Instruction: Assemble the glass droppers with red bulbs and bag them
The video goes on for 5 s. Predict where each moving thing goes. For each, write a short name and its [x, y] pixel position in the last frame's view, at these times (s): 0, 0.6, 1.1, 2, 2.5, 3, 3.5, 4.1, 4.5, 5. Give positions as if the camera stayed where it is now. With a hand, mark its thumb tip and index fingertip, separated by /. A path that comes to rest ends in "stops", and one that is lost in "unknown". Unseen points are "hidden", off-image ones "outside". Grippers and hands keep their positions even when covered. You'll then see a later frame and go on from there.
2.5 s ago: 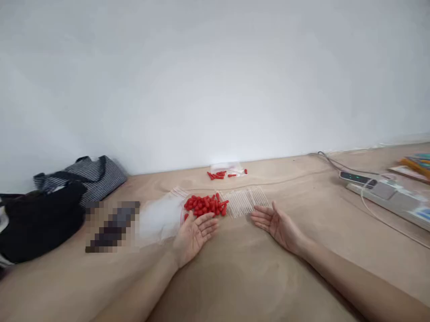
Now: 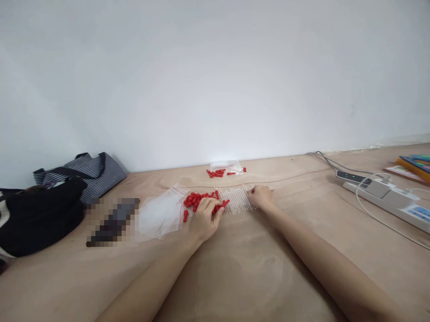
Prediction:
red rubber bulb: [224, 204] [226, 227] [226, 221] [224, 224] [224, 224] [224, 224] [227, 226] [228, 228] [223, 224] [266, 181]
glass dropper tube: [251, 197] [241, 216] [238, 220] [236, 225] [237, 225] [237, 225] [238, 226] [238, 229] [237, 222] [275, 191]
left hand: [221, 209]/[223, 209] [228, 229]/[232, 228] [226, 225]/[228, 223] [227, 227]/[229, 228] [227, 227]/[230, 229] [226, 226]/[229, 227] [229, 229]/[231, 231] [233, 233]/[234, 233] [231, 227]/[230, 225] [199, 217]/[195, 211]
right hand: [250, 191]/[251, 196] [250, 218]/[239, 217] [242, 224]/[234, 223] [240, 231]/[233, 232] [244, 228]/[234, 228] [242, 229]/[233, 230] [241, 229]/[237, 233] [238, 230]/[240, 240] [241, 228]/[239, 227] [275, 193]/[273, 196]

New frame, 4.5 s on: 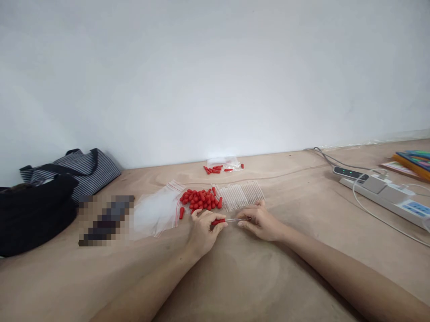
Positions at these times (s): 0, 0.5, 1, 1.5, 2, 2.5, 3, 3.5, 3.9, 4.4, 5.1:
red rubber bulb: [218, 222] [264, 177] [267, 182] stops
glass dropper tube: [233, 220] [272, 188] [269, 192] stops
red rubber bulb: [181, 213] [182, 212] [182, 212] [183, 211] [217, 222] [217, 223] [224, 219] [222, 221] [224, 227] [225, 230] [223, 225]
glass dropper tube: hidden hidden hidden [260, 195] [257, 202] [239, 216] [236, 216] [233, 221] [236, 225] [236, 228] [237, 223]
left hand: [227, 224]/[227, 221] [195, 214]/[191, 208] [181, 215]/[182, 212] [178, 215]/[179, 206] [217, 225]/[218, 221] [217, 225]/[219, 225] [223, 223]/[225, 220] [225, 222]/[227, 222] [227, 227]/[230, 228] [230, 230]/[231, 233] [227, 226]/[229, 227]
right hand: [238, 224]/[235, 224] [272, 190]/[269, 192] [269, 189]/[271, 188] [262, 191]/[264, 193] [254, 201]/[254, 203] [246, 218]/[246, 221] [242, 221]/[237, 221] [239, 224]/[233, 226] [243, 224]/[236, 226] [240, 225]/[241, 232] [242, 223]/[239, 224]

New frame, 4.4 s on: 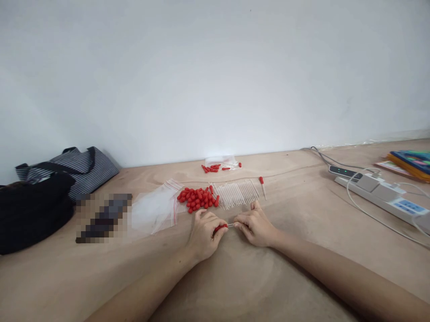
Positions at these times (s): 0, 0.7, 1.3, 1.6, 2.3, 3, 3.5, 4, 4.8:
red rubber bulb: [221, 227] [219, 223] [254, 181] [254, 181] [258, 180] stops
glass dropper tube: [232, 225] [233, 221] [259, 190] [259, 190] [260, 190] stops
red rubber bulb: hidden hidden hidden hidden [220, 198] [220, 224] [218, 219] [217, 219] [220, 226]
glass dropper tube: hidden hidden hidden hidden [254, 181] [233, 219] [231, 217] [229, 220] [231, 225]
left hand: [226, 228]/[227, 231] [224, 224]/[226, 225] [219, 221]/[218, 220] [215, 210]/[215, 205] [217, 200]/[217, 203] [223, 224]/[227, 224] [220, 221]/[222, 221] [221, 220]/[222, 221] [225, 227]/[226, 228]
right hand: [236, 223]/[238, 230] [238, 221]/[236, 222] [262, 188]/[261, 194] [260, 186]/[259, 190] [258, 185]/[258, 185] [238, 223]/[235, 217] [239, 218]/[238, 222] [236, 224]/[234, 228] [237, 223]/[235, 229]

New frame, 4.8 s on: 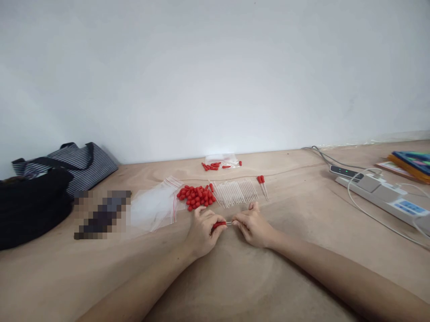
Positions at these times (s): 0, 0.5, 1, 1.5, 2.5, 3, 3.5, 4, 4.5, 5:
red rubber bulb: [220, 224] [219, 222] [257, 179] [254, 180] stops
glass dropper tube: [231, 224] [231, 219] [261, 187] hidden hidden [259, 191] stops
red rubber bulb: hidden hidden hidden [194, 192] [220, 222] [219, 218] [220, 217] [218, 223] [220, 227] [221, 227]
glass dropper tube: hidden hidden hidden hidden [252, 190] [241, 213] [232, 218] [230, 223] stops
left hand: [225, 225]/[225, 226] [224, 222]/[224, 224] [217, 218]/[218, 214] [204, 198]/[204, 193] [215, 229]/[220, 223] [220, 219]/[222, 220] [221, 218]/[222, 219] [221, 223]/[224, 224] [224, 227]/[225, 230] [225, 228]/[227, 230]
right hand: [236, 221]/[235, 228] [235, 222]/[230, 224] [262, 184]/[263, 185] [256, 186]/[255, 190] [251, 183]/[253, 189] [248, 217]/[240, 214] [239, 222]/[232, 222] [238, 225]/[230, 227] [236, 223]/[234, 228] [234, 223]/[234, 230]

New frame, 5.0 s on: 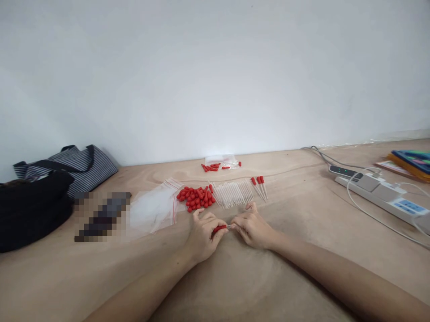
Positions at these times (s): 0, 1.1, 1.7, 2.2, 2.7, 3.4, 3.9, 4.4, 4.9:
red rubber bulb: [220, 228] [270, 183] stops
glass dropper tube: [231, 226] [273, 191] hidden hidden [273, 195] stops
red rubber bulb: hidden hidden hidden [215, 204] [214, 223] [218, 220] [216, 222] [218, 227] [219, 230]
glass dropper tube: hidden hidden [253, 190] [242, 193] [235, 220] [231, 219] [229, 223] [230, 225] [230, 228]
left hand: [225, 229]/[226, 231] [217, 222]/[218, 219] [212, 186]/[209, 189] [215, 205]/[215, 203] [212, 229]/[216, 221] [219, 222]/[220, 222] [221, 223]/[223, 224] [224, 227]/[225, 229] [225, 230]/[226, 233]
right hand: [234, 224]/[234, 231] [267, 186]/[268, 186] [254, 186]/[255, 189] [249, 195]/[250, 197] [240, 222]/[238, 215] [238, 220]/[237, 224] [234, 225]/[235, 230] [235, 223]/[233, 228] [232, 225]/[234, 233]

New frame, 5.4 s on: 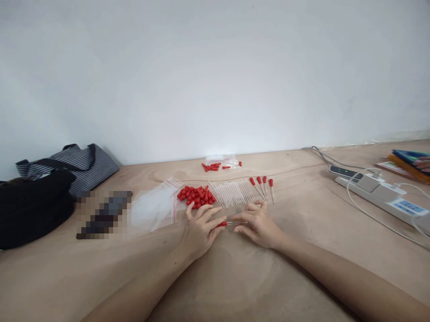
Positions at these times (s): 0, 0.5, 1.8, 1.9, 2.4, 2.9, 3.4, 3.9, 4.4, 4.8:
red rubber bulb: [222, 224] [223, 226] [255, 180] stops
glass dropper tube: [234, 223] [233, 226] [260, 188] stops
red rubber bulb: hidden hidden hidden hidden hidden [195, 194] [217, 227] [220, 225] [217, 220] [216, 223]
glass dropper tube: hidden hidden hidden hidden hidden [251, 191] [238, 219] [234, 221] [230, 220] [228, 224]
left hand: [222, 226]/[228, 222] [220, 227]/[226, 227] [218, 223]/[220, 215] [216, 219]/[217, 212] [208, 199]/[203, 202] [206, 198]/[203, 202] [211, 230]/[210, 230] [219, 226]/[224, 224] [217, 222]/[221, 221] [219, 223]/[221, 225]
right hand: [236, 226]/[233, 224] [239, 223]/[236, 227] [261, 186]/[262, 188] [260, 185]/[262, 187] [252, 187]/[252, 191] [249, 184]/[253, 188] [247, 218]/[251, 221] [240, 219]/[237, 221] [237, 221]/[234, 223] [235, 228]/[234, 231]

